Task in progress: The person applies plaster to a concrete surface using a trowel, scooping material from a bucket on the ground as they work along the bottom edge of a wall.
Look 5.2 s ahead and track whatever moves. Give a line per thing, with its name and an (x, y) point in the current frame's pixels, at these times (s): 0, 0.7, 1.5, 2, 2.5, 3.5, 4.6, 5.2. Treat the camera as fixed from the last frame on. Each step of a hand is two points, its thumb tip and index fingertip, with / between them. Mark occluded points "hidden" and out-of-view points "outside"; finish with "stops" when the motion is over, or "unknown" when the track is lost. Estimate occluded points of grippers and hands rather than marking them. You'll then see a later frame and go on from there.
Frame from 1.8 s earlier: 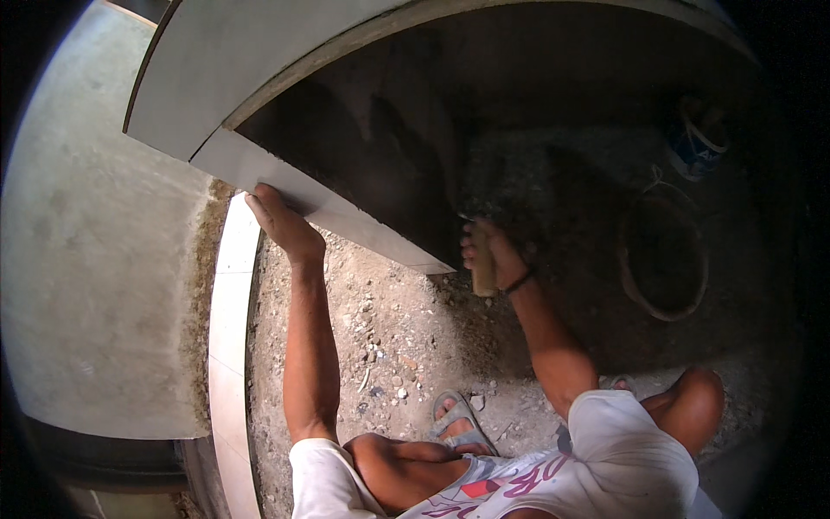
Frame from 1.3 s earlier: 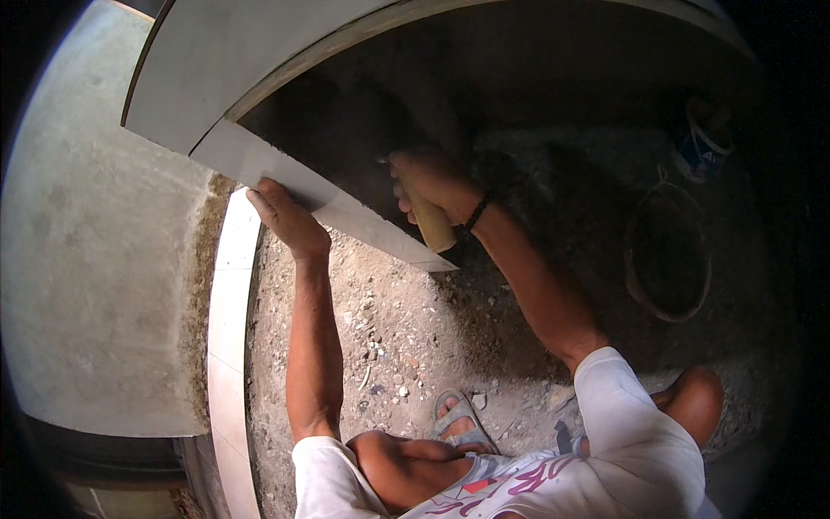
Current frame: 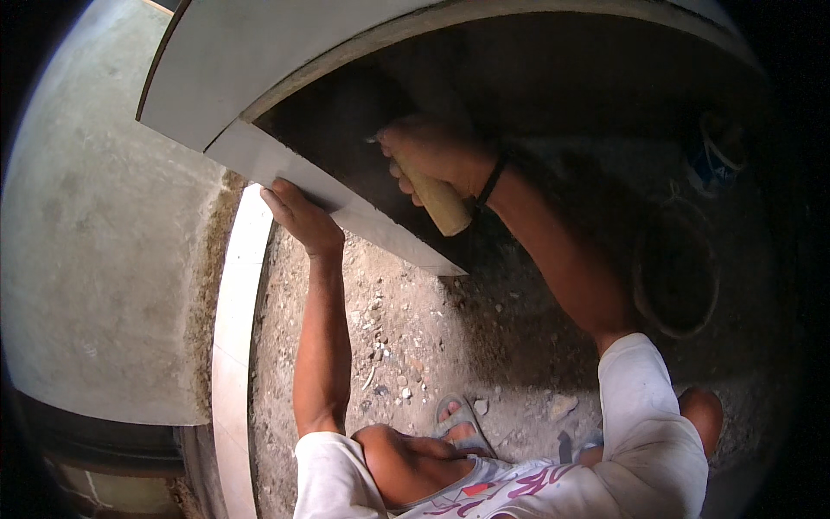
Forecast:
wooden-handled trowel: (399, 158) (452, 207) (394, 237) (443, 267) (458, 248) (441, 266) (658, 237) (703, 288)
right hand: (383, 141)/(390, 158) (441, 198)/(443, 210) (383, 213)/(386, 229) (434, 265)/(434, 266) (457, 236)/(456, 250) (438, 261)/(436, 266) (647, 266)/(642, 227) (704, 313)/(704, 306)

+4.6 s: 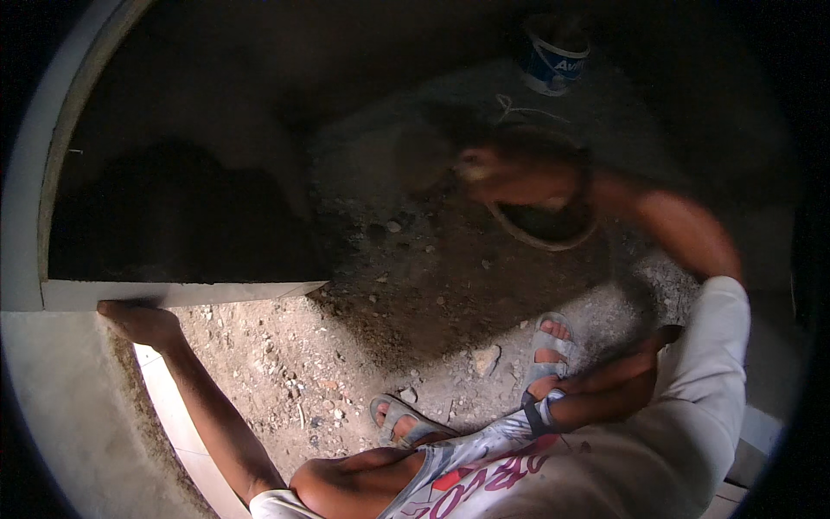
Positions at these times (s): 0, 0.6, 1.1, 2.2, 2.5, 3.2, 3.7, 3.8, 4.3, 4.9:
wooden-handled trowel: (464, 162) (555, 181) (560, 202) (538, 192) (372, 232) (378, 119) (297, 174) (324, 187) (230, 200) (290, 214)
right hand: (462, 198)/(443, 160) (567, 204)/(564, 197) (561, 213)/(570, 220) (532, 191)/(533, 196) (372, 220)/(378, 225) (359, 137)/(375, 121) (287, 198)/(288, 178) (311, 181)/(308, 183) (217, 187)/(222, 202) (280, 205)/(281, 222)

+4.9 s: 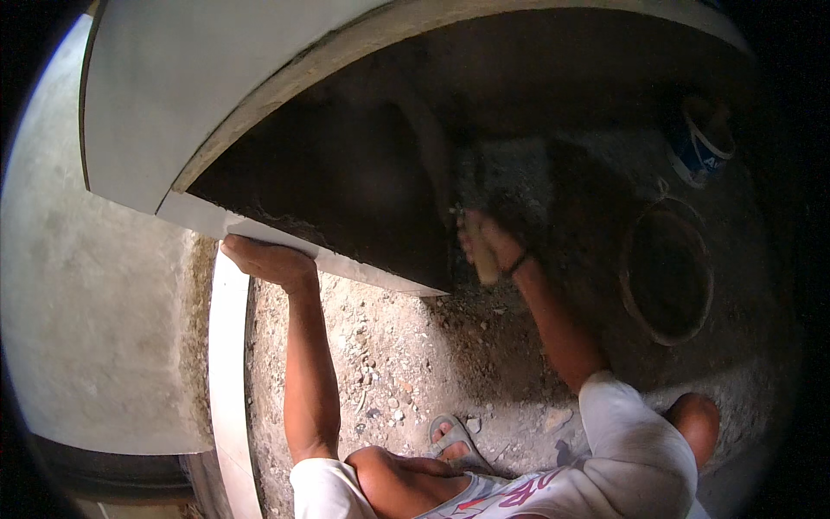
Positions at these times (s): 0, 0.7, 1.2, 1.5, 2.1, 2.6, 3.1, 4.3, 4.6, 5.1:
wooden-handled trowel: (469, 223) (408, 159) (443, 258) (442, 186) (429, 237) (444, 271) (350, 282) (435, 313) (708, 253) (675, 281)
left hand: (229, 241)/(252, 231) (236, 237)/(258, 228) (229, 242)/(253, 229) (235, 241)/(259, 230) (232, 238)/(255, 225) (236, 237)/(256, 228) (233, 236)/(254, 227) (240, 226)/(258, 211) (235, 231)/(253, 215) (227, 230)/(249, 210)
right hand: (463, 211)/(457, 227) (395, 145)/(401, 160) (435, 248)/(435, 256) (436, 172)/(433, 188) (425, 243)/(425, 245) (438, 259)/(437, 276) (358, 293)/(364, 288) (430, 323)/(428, 296) (712, 281)/(705, 254) (685, 300)/(687, 298)

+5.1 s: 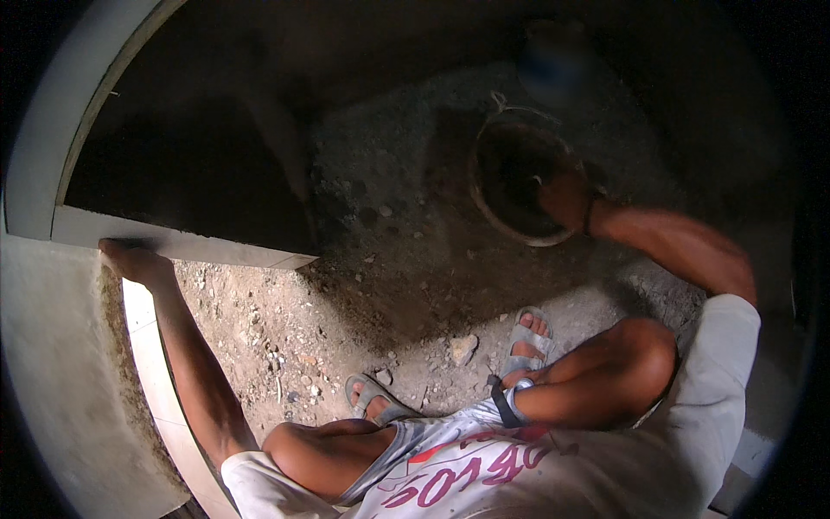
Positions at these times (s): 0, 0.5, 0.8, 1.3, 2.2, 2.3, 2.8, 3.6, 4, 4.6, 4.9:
wooden-handled trowel: (539, 183) (547, 195) (586, 204) (532, 217) (539, 182) (494, 158) (277, 178) (226, 134) (272, 159) (163, 156) (145, 194)
right hand: (557, 198)/(559, 196) (569, 209)/(565, 205) (584, 222)/(584, 222) (520, 223)/(526, 229) (526, 182)/(514, 184) (470, 160)/(463, 166) (274, 174)/(273, 184) (226, 162)/(232, 130) (269, 150)/(258, 158) (150, 144)/(153, 169) (140, 186)/(147, 213)

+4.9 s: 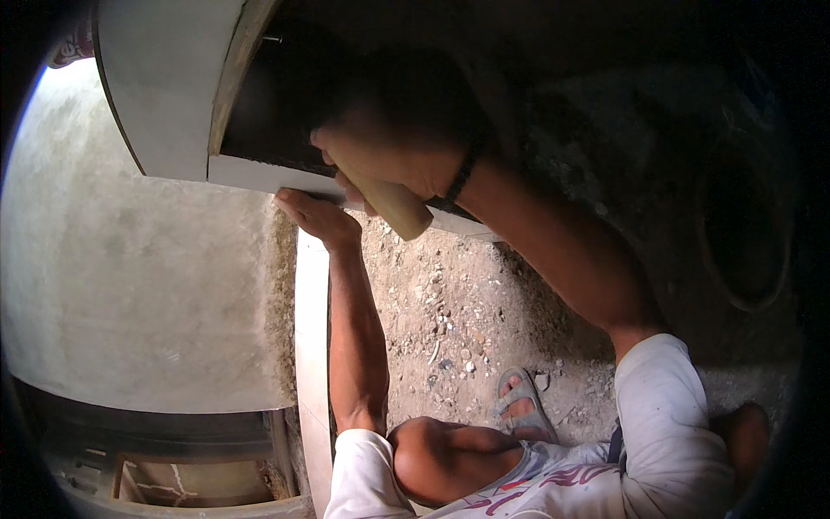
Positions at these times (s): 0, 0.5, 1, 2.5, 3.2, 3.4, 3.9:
wooden-handled trowel: (332, 149) (453, 174) (421, 83) (455, 130) (353, 205) (444, 223) (436, 96)
right hand: (325, 141)/(334, 170) (440, 171)/(444, 189) (401, 73)/(415, 88) (444, 123)/(442, 130) (364, 218)/(361, 197) (449, 230)/(445, 214) (427, 76)/(425, 93)

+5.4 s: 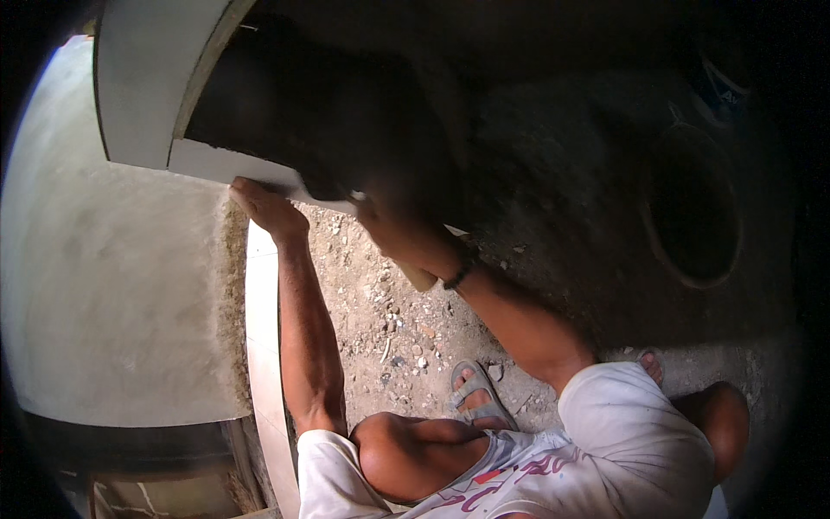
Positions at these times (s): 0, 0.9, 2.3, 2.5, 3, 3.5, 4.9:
wooden-handled trowel: (359, 205) (601, 179) (731, 269) (709, 266) (696, 253) (704, 263) (521, 178)
left hand: (233, 185)/(249, 171) (246, 173)/(262, 171) (232, 192)/(260, 170) stops
right hand: (360, 216)/(365, 206) (595, 180)/(592, 172) (726, 271)/(732, 277) (701, 263)/(708, 275) (689, 241)/(691, 254) (700, 258)/(699, 263) (525, 161)/(514, 165)

